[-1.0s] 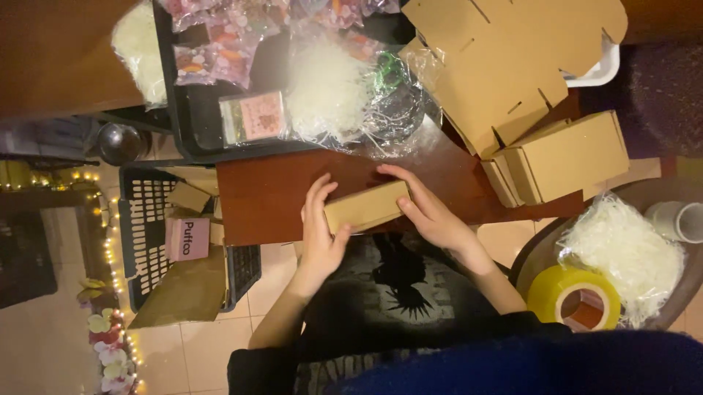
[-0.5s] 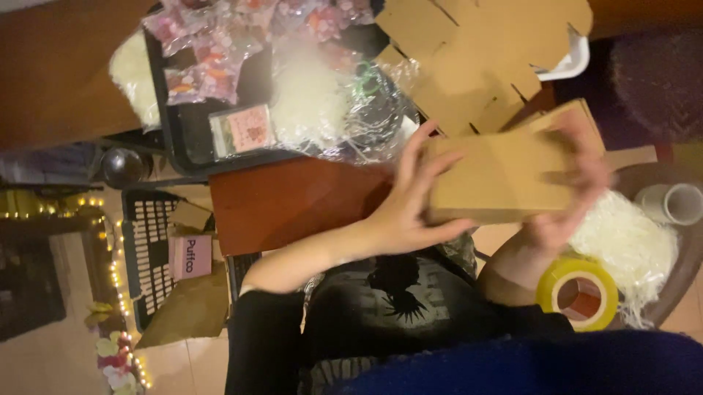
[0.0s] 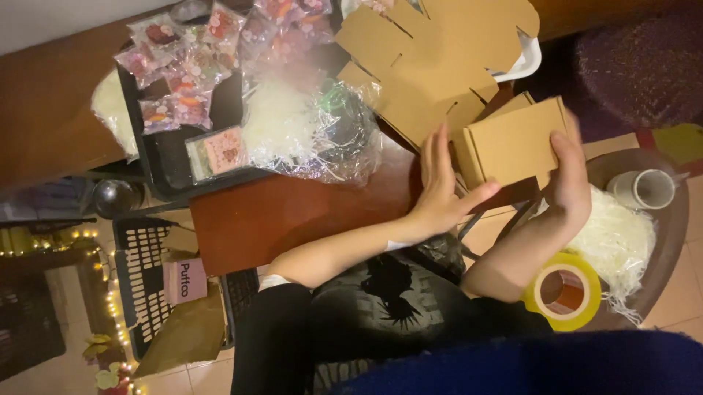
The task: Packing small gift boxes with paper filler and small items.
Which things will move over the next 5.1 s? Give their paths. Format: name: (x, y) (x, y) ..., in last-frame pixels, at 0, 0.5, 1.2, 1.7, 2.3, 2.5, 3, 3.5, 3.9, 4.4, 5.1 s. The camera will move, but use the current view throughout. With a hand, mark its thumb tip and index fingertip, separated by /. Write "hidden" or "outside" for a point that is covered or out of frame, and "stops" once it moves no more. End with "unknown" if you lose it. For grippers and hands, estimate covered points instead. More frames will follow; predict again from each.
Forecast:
small folded cardboard box: (516, 144) (515, 146) (492, 163) (449, 162) (316, 206) (231, 236) (132, 343) (145, 323) hidden hidden hidden
stack of folded cardboard boxes: (500, 115) (484, 119) (459, 130) (382, 132) (126, 230) (102, 245) (70, 333) (147, 320) hidden hidden hidden
clear bag of white shredded paper filler: (302, 123) (302, 123) (302, 123) (302, 123) (302, 123) (302, 123) (302, 123) (302, 123) (302, 123) (302, 123) (261, 146)
left hand: (495, 191)/(453, 122) (483, 180)/(434, 126) (456, 184)/(414, 137) (411, 194)/(364, 132) (294, 248)/(242, 188) (203, 280)/(156, 232) (126, 384)/(121, 361) (144, 337)/(159, 319) (169, 302)/(184, 311) outside (340, 162)/(316, 111)
right hand: (558, 138)/(558, 114) (553, 147)/(532, 137) (528, 161)/(513, 145) (482, 162)/(474, 134) (334, 215)/(338, 146) (253, 225)/(248, 169) (131, 332)/(123, 286) (157, 292)/(168, 277) (165, 274)/(180, 254) (36, 337)/(36, 296) (387, 142)/(399, 92)

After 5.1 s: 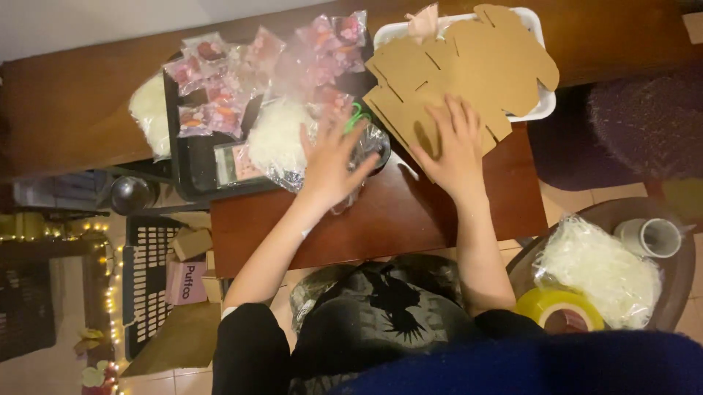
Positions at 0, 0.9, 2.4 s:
flat die-cut cardboard box blank: (459, 82) (481, 78) (346, 161)
clear bag of white shredded paper filler: (297, 143) (289, 112) (265, 126)
left hand: (374, 157)/(362, 112) (385, 117)/(376, 79) (315, 189)/(289, 161)
right hand: (414, 148)/(430, 108) (508, 161)/(513, 135) (426, 166)/(433, 144)

